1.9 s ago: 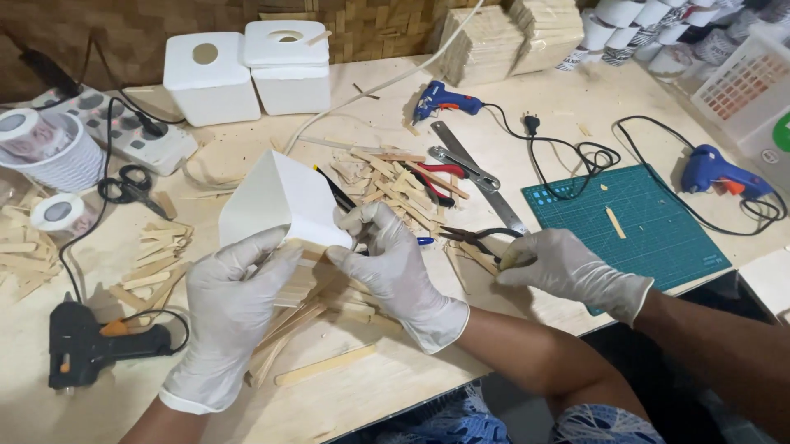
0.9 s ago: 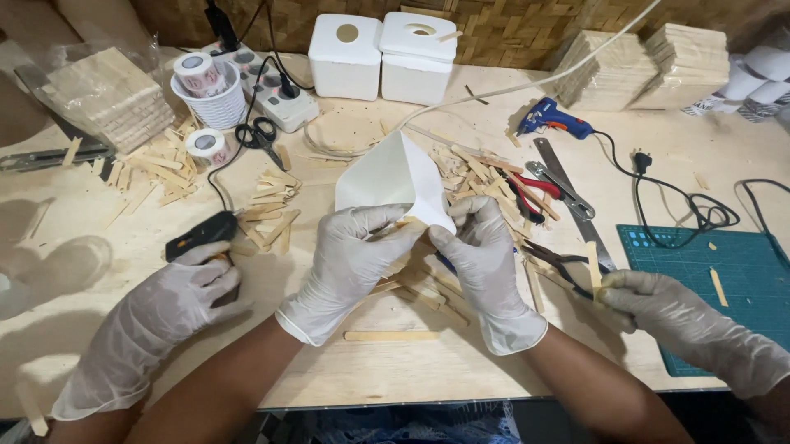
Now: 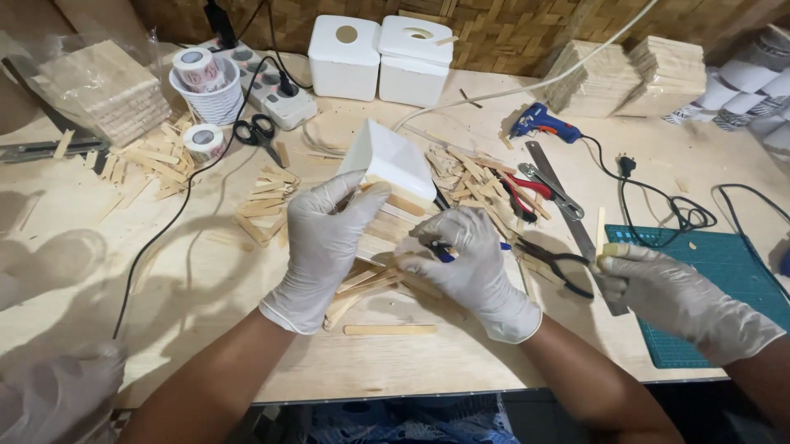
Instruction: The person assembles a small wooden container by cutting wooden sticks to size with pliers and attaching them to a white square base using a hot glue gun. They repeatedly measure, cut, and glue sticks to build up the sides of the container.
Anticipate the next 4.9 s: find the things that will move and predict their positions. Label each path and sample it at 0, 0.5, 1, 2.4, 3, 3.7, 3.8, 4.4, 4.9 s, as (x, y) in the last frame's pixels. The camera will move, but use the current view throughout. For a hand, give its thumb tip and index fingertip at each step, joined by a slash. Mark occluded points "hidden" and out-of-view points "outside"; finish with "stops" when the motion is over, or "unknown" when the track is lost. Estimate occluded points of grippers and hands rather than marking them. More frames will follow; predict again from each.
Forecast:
white square container clad with wooden sticks: (385, 185) (355, 165) (334, 160) (358, 174) (362, 179) (368, 179) (369, 179) (371, 180) (371, 170)
flat wooden craft stick: hidden hidden hidden (438, 198) (408, 193) (400, 197) stops
left hand: (389, 192)/(370, 169) (364, 176)/(345, 153) (348, 159)/(342, 159) (351, 171)/(353, 162) (371, 190)/(376, 186) (374, 191)/(372, 192) (374, 191)/(372, 193) (373, 187)/(362, 199) (361, 183)/(364, 177)
right hand: (400, 254)/(418, 231) (469, 187)/(474, 187) (628, 188)/(619, 205) (462, 219)/(458, 214) (440, 213)/(439, 201) (423, 214)/(424, 201) (422, 214)/(423, 201) (424, 216)/(424, 203) (443, 218)/(445, 203)

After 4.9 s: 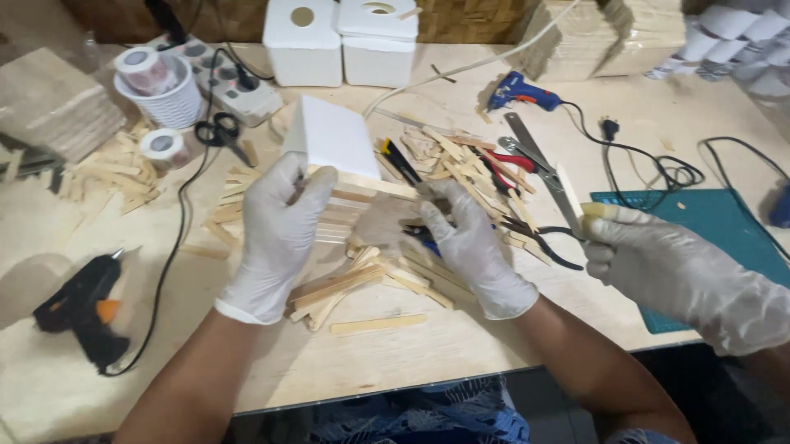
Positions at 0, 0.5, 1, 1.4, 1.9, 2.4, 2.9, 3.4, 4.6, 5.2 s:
white square container clad with wooden sticks: (333, 163) (313, 155) (319, 166) (329, 177) (326, 174) (340, 173) (340, 173) (343, 178) (340, 186) (319, 176)
flat wooden craft stick: (368, 184) (360, 181) (349, 167) (364, 175) (369, 180) (384, 191) (384, 190) (387, 195) (443, 187) (433, 202)
blue-handled cutting pliers: (426, 236) (426, 236) (426, 236) (426, 236) (436, 241) (420, 237) (420, 234) (421, 234) (468, 228) (461, 237)
left hand: (325, 178)/(327, 171) (332, 175)/(319, 195) (311, 170)/(305, 184) (322, 184)/(320, 197) (324, 193)/(321, 212) (343, 208)/(339, 198) (342, 204)/(338, 194) (348, 207)/(341, 195) (318, 191)/(325, 191) (298, 181)/(309, 182)
right hand: (417, 204)/(418, 188) (415, 217)/(423, 218) (452, 203)/(457, 193) (477, 176)/(472, 169) (526, 186)/(513, 177) (434, 247)/(413, 248) (431, 244)/(415, 248) (432, 244)/(414, 252) (473, 238)/(457, 243) (464, 252)/(454, 252)

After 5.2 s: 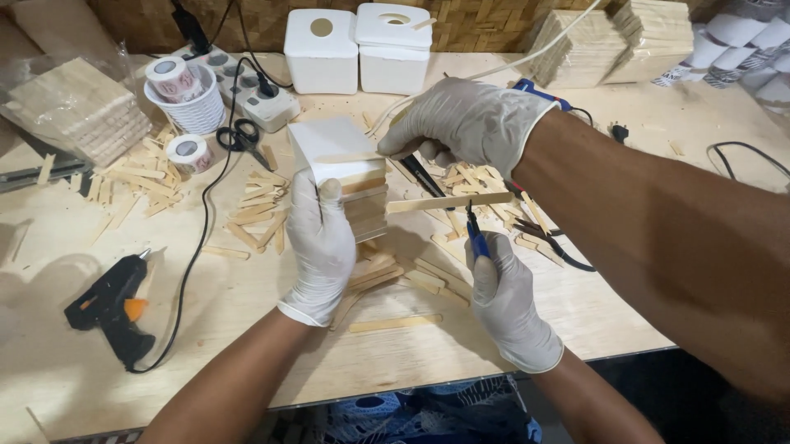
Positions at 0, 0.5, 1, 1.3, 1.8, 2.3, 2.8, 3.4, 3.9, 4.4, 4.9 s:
white square container clad with wooden sticks: (342, 176) (352, 163) (349, 142) (353, 142) (357, 145) stops
flat wooden craft stick: (449, 202) (438, 209) (429, 216) (427, 218) (424, 221) (423, 221) stops
blue-handled cutting pliers: (476, 237) (469, 243) (463, 250) (462, 250) (460, 255) stops
left hand: (322, 181)/(333, 182) (360, 178)/(354, 168) (363, 180)/(359, 167) (364, 184)/(361, 171) (369, 187)/(366, 171) (368, 188)/(367, 175) (368, 193)/(368, 180) (368, 194)/(367, 178) (369, 196)/(365, 179) (372, 199)/(369, 184) (371, 197)/(370, 184)
right hand: (480, 251)/(470, 251) (475, 256)/(464, 254) (468, 261)/(461, 253) (466, 261)/(460, 252) (464, 263)/(459, 255) (462, 266)/(458, 256) (460, 268)/(456, 258) stops

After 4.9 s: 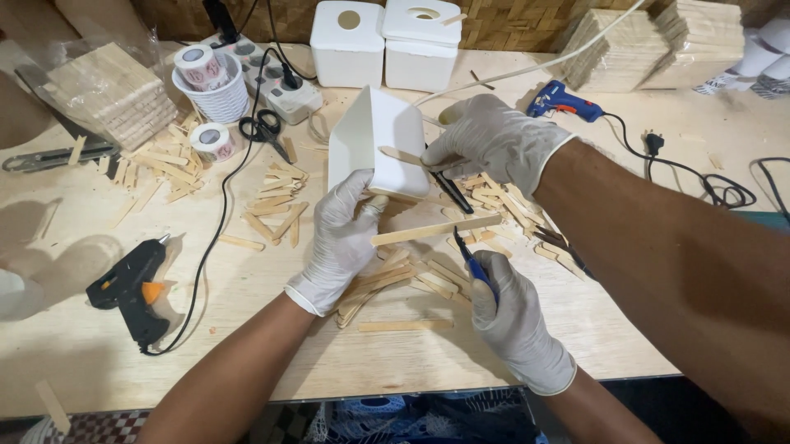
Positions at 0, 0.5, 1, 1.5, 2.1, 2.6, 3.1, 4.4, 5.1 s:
white square container clad with wooden sticks: (377, 148) (363, 138) (359, 158) stops
flat wooden craft stick: (437, 229) (439, 228) (440, 226) (454, 191) (443, 214) (442, 218) (427, 199) (447, 210) (448, 211)
blue-handled cutting pliers: (474, 264) (476, 263) (478, 263) (498, 226) (465, 241) (470, 248) (476, 244) (464, 253) (464, 254)
left hand: (389, 196)/(389, 182) (385, 192)/(388, 182) (381, 210)/(389, 200) (396, 172)/(413, 168) (411, 234)/(429, 229) (421, 233)/(426, 225) (406, 218)/(413, 226) (435, 235)/(433, 245) (438, 236)/(438, 244)
right hand: (473, 274)/(469, 266) (480, 278)/(473, 261) (482, 277)/(476, 261) (500, 239)/(499, 231) (467, 249)/(462, 229) (469, 258)/(469, 259) (475, 256)/(471, 254) (474, 267)/(459, 237) (472, 268)/(458, 244)

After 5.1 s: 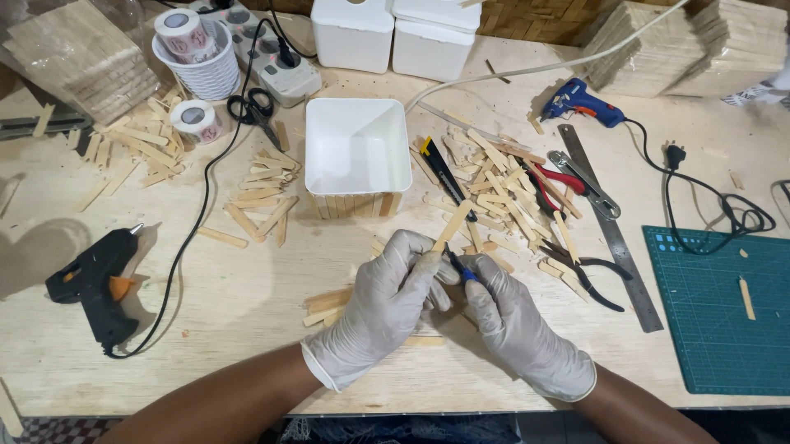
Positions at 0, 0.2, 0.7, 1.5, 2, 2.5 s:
flat wooden craft stick: (452, 227) (452, 228) (451, 227) (453, 231) (454, 231) (465, 238)
blue-handled cutting pliers: (464, 271) (465, 271) (465, 271) (468, 272) (466, 267) (480, 278)
left hand: (438, 256)/(438, 262) (437, 256)/(440, 262) (436, 256)/(440, 262) (440, 261)/(439, 267) (440, 256)/(444, 272) (453, 268)/(453, 280)
right hand: (473, 288)/(459, 259) (472, 287)/(459, 264) (470, 286)/(453, 259) (468, 282)/(463, 285) (470, 269)/(454, 271) (467, 271)/(464, 275)

